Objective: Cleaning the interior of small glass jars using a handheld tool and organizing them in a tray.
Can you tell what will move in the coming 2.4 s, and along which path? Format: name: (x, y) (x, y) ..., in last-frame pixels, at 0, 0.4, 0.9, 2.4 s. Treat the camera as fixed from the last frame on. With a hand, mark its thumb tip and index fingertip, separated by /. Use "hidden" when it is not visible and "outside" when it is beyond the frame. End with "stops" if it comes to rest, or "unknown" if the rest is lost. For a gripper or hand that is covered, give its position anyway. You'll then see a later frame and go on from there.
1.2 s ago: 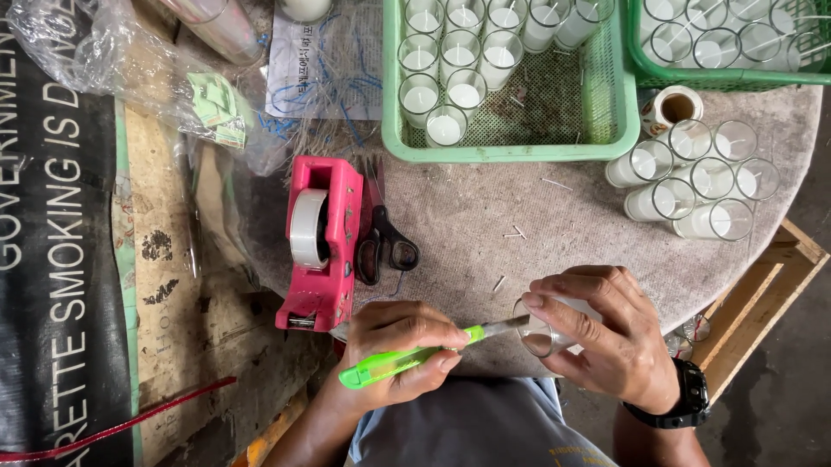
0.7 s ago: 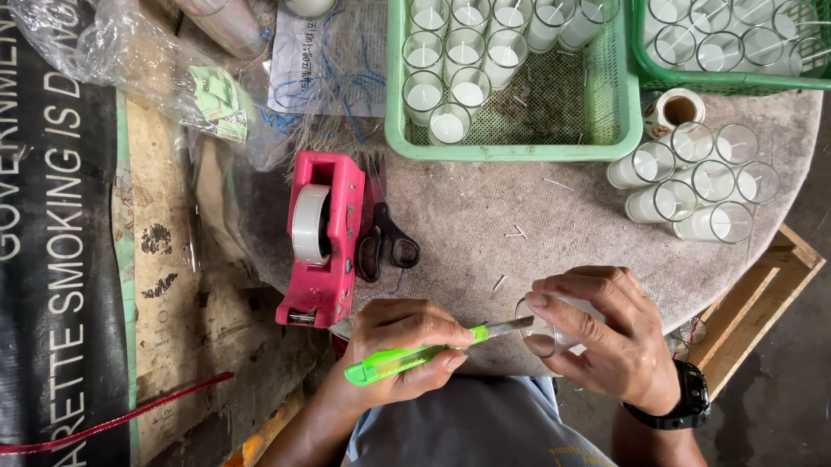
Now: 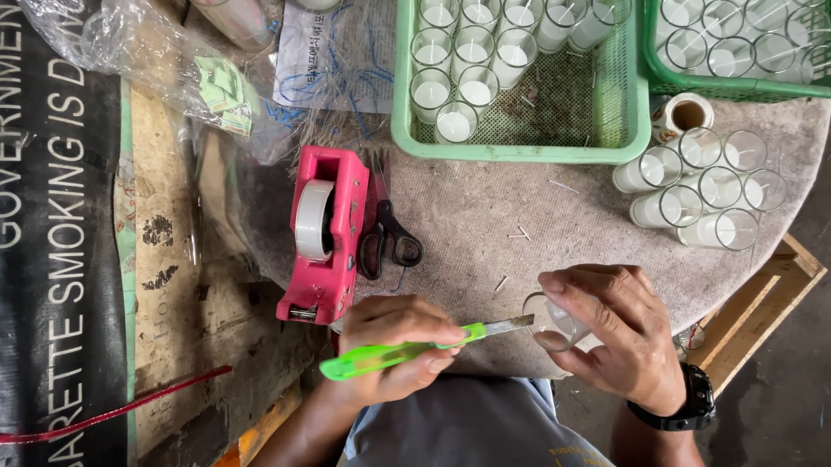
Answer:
green utility knife: (415, 348) (402, 319) (440, 320) (418, 330)
small glass candle jar: (561, 320) (557, 316) (563, 314) (539, 314)
left hand: (448, 353)/(459, 337) (424, 318)/(430, 300) (457, 320)/(464, 304) (428, 340)/(438, 324)
right hand: (540, 336)/(547, 287) (538, 329)/(549, 277) (537, 335)/(550, 273) (523, 330)/(523, 278)

